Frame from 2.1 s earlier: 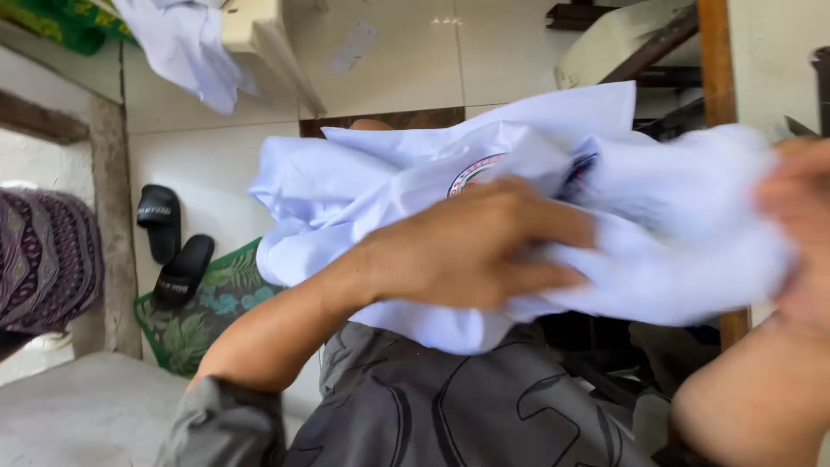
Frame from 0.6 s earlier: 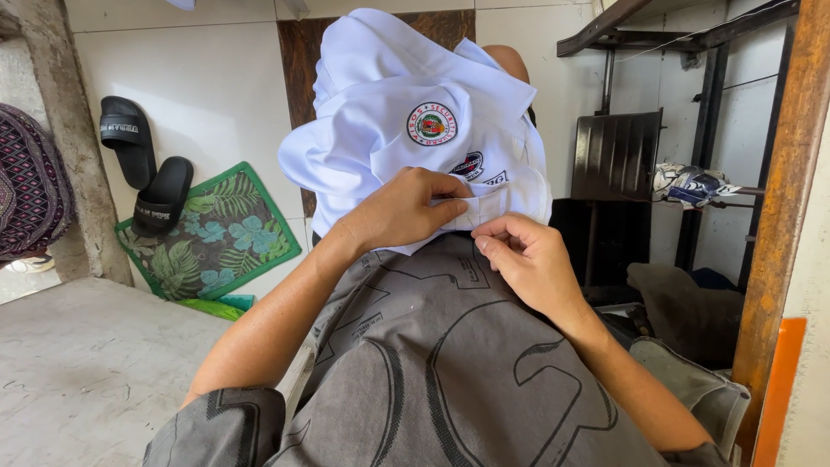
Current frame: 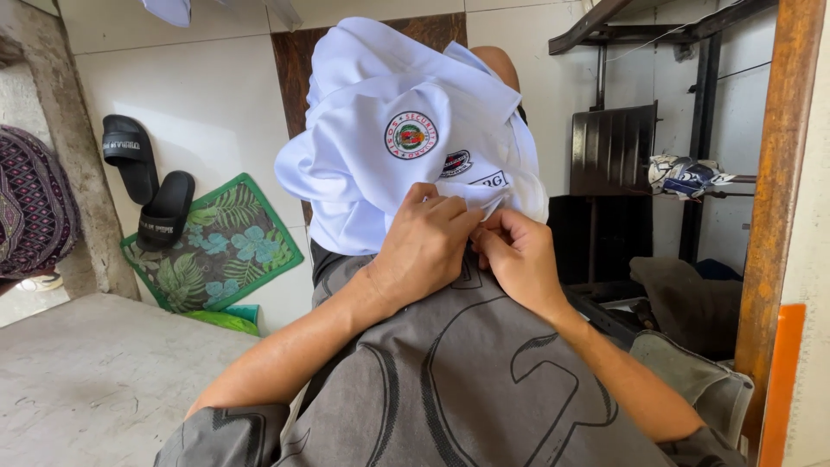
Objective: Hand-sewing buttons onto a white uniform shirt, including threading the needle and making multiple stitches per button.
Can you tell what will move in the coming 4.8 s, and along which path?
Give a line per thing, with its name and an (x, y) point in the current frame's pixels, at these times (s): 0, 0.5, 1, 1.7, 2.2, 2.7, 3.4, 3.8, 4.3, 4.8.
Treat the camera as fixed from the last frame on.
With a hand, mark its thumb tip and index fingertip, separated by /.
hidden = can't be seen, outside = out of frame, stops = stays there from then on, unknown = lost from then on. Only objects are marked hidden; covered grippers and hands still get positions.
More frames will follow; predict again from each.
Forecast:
white uniform shirt with patches: (410, 145) (420, 147) (425, 150) (433, 153) (425, 160) (413, 158) (423, 161) (433, 161) (433, 162) (421, 162)
sewing needle with white thread: (477, 226) (486, 208) (496, 188) (509, 192) (782, 67) (651, 145) (463, 257) (465, 259) (464, 259) (457, 253)
left hand: (468, 220)/(478, 223) (470, 224)/(483, 210) (481, 235)/(490, 235) (489, 216)/(497, 212) (482, 223)/(472, 242) (463, 233)/(466, 230) (441, 276)/(447, 273) (443, 276)/(449, 272) (443, 272)/(447, 271) (453, 242)/(462, 236)
right hand: (480, 233)/(472, 235) (481, 234)/(486, 226) (499, 197)/(490, 196) (515, 188)/(510, 192) (825, 31)/(829, 45) (734, 22)/outside (478, 252)/(470, 250) (482, 250)/(472, 256) (479, 250)/(470, 256) (461, 250)/(460, 251)

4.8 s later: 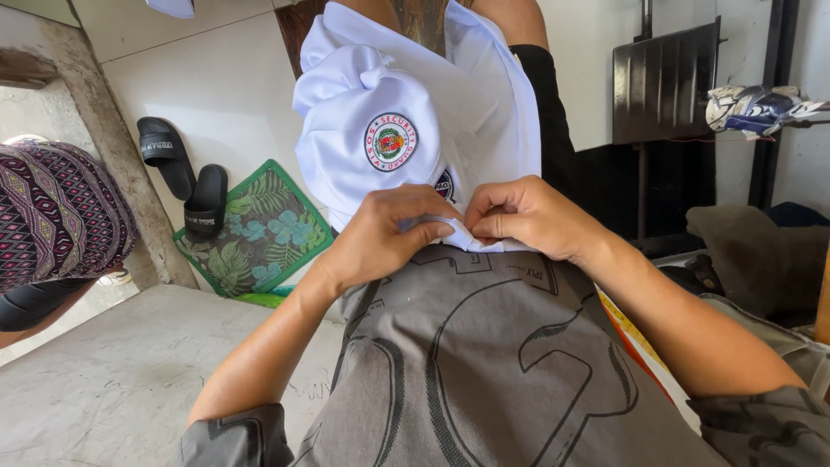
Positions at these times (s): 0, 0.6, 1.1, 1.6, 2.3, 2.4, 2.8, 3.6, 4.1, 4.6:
white uniform shirt with patches: (415, 140) (407, 149) (398, 149) (397, 153) (389, 133) (389, 127) (387, 127) (373, 137) stops
small white button: hidden hidden hidden hidden outside outside outside (495, 164) (450, 174) hidden
left hand: (454, 228)/(464, 219) (464, 230)/(469, 224) (463, 224)/(468, 219) (464, 225)/(469, 218) (425, 161)/(423, 168) (425, 156)/(423, 160) (437, 158)/(436, 152) (453, 155)/(452, 156) (453, 155)/(452, 159) (454, 162)/(454, 164)
right hand: (471, 231)/(470, 232) (475, 232)/(476, 232) (472, 228)/(467, 224) (475, 233)/(475, 213) (692, 110)/(697, 77) outside outside (512, 162)/(504, 143) (460, 175)/(455, 156) (457, 171)/(447, 165)

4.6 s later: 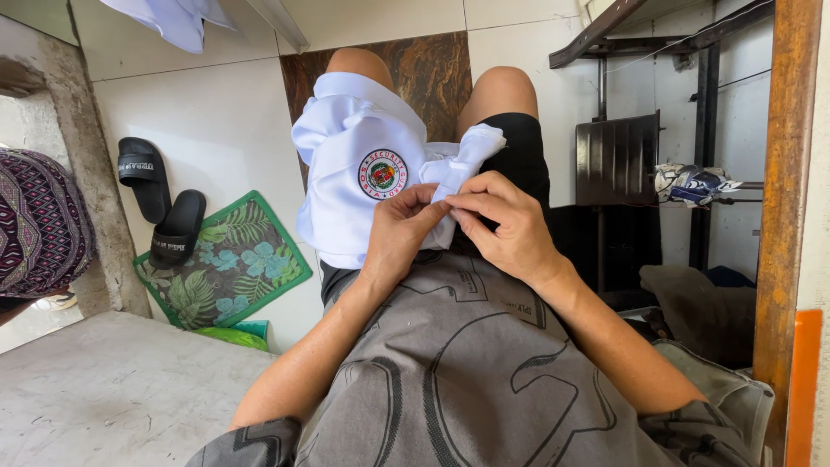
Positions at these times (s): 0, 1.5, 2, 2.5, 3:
white uniform shirt with patches: (379, 171) (377, 167) (390, 171) (391, 169) (399, 173)
small white button: hidden (459, 193) (477, 201) (503, 212) hidden
left hand: (451, 198)/(450, 200) (450, 191)/(449, 189) (457, 205)/(464, 206) (448, 200)/(463, 202) (471, 217)/(481, 208)

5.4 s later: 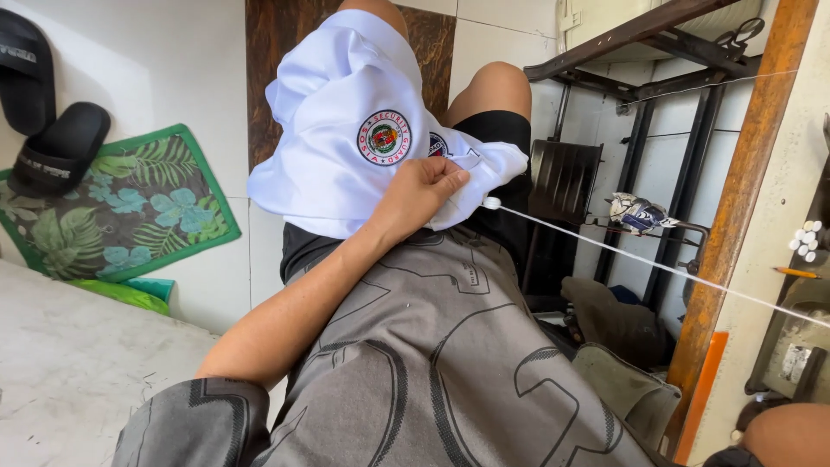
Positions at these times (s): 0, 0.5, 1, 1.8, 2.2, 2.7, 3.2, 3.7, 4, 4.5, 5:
white uniform shirt with patches: (373, 140) (370, 143) (389, 143) (401, 147) stops
small white button: (492, 202) (462, 213) (470, 217) (471, 221) stops
left hand: (460, 175)/(463, 185) (457, 196)/(464, 198) (463, 212)/(467, 209) (469, 218)/(469, 211) (470, 218)/(469, 211) (471, 229)/(470, 211) (465, 222)/(466, 212) (468, 224)/(468, 211) (466, 223)/(466, 211) (468, 222)/(471, 210) (466, 225)/(473, 206)

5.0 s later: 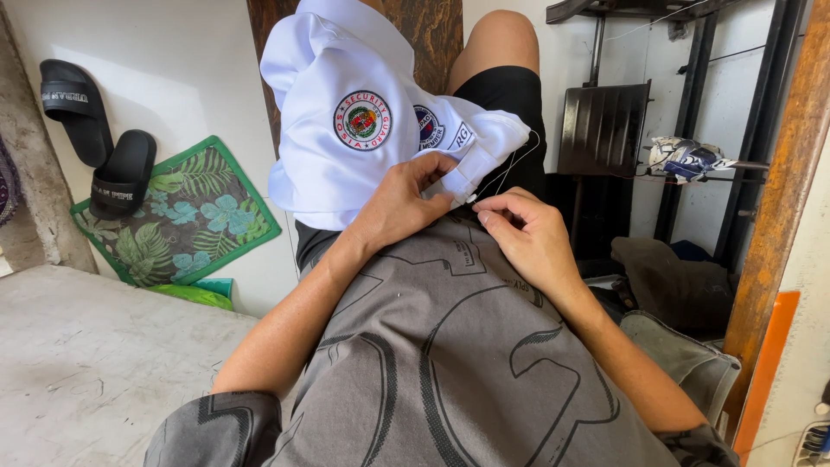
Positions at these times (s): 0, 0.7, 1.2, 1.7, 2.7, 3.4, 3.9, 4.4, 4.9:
white uniform shirt with patches: (376, 122) (374, 123) (375, 123) (375, 121) (385, 128) (457, 162) (427, 161) (416, 165) (416, 157)
sewing needle with white thread: (471, 204) (469, 204) (468, 204) (470, 205) (492, 160) (575, 165) (689, 89) (597, 150) (482, 226)
left hand: (455, 198)/(462, 176) (456, 193)/(461, 168) (458, 193)/(462, 168) (461, 191)/(471, 181) (486, 205)/(498, 194) (547, 183)/(563, 175) (517, 190)/(524, 179) (507, 189)/(521, 177) (461, 238)/(462, 236)
right hand: (482, 214)/(475, 209) (480, 214)/(472, 209) (477, 215)/(472, 209) (481, 213)/(474, 207) (503, 158)/(498, 162) (564, 187)/(562, 164) (760, 41)/(764, 51) outside (501, 214)/(490, 212)

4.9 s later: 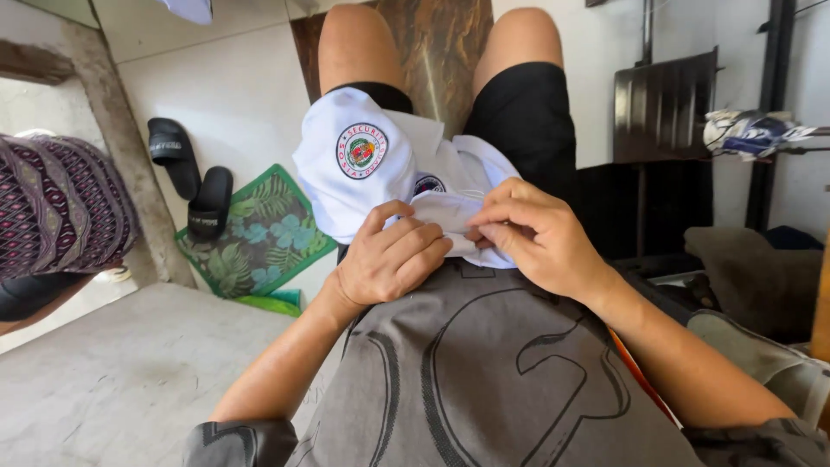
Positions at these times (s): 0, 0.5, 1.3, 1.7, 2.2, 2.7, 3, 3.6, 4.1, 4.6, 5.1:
sewing needle with white thread: (467, 233) (465, 243) hidden hidden hidden hidden (456, 226) hidden hidden hidden (451, 210)
small white button: hidden hidden hidden (451, 244) (450, 238) (446, 234) (446, 235) (441, 237) (442, 235) (439, 232) (438, 227)
left hand: (442, 247)/(448, 245) (421, 270)/(446, 258) (443, 238)/(449, 234) (455, 228)/(460, 223) (447, 237)/(459, 224) (449, 240)/(447, 225) (452, 242)/(450, 226) (446, 239)/(439, 227) (452, 239)/(442, 224) stops
right hand: (485, 220)/(473, 220) (483, 237)/(471, 242) (471, 228)/(460, 237) (463, 235)/(461, 236) (463, 234)/(459, 231) (462, 230)/(458, 227) (463, 229)/(458, 227) (457, 226)/(454, 231) (457, 232)/(456, 231) (463, 232)/(450, 216) (461, 225)/(453, 202)

